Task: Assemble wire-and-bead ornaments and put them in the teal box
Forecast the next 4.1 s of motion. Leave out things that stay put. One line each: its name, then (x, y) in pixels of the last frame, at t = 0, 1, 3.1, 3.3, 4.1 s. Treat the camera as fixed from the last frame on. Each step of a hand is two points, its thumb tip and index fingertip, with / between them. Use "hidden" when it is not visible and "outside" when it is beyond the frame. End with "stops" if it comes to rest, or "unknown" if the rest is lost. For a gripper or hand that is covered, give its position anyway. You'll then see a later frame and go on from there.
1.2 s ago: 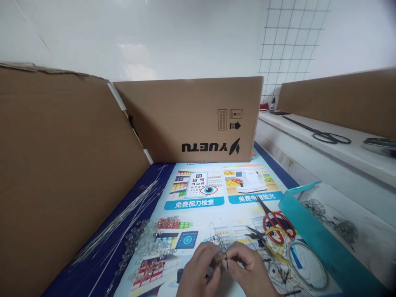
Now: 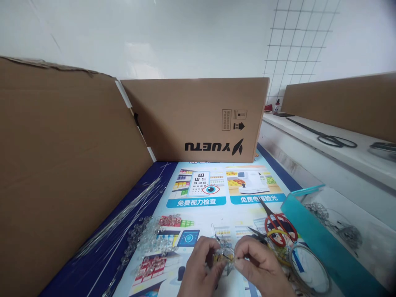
wire-and-bead ball ornament: (223, 255) (224, 246) (217, 235) (217, 235) (225, 244)
left hand: (222, 260)/(221, 253) (219, 264)/(218, 261) (218, 250)/(217, 271) (220, 263)/(216, 271) (213, 269)/(213, 281)

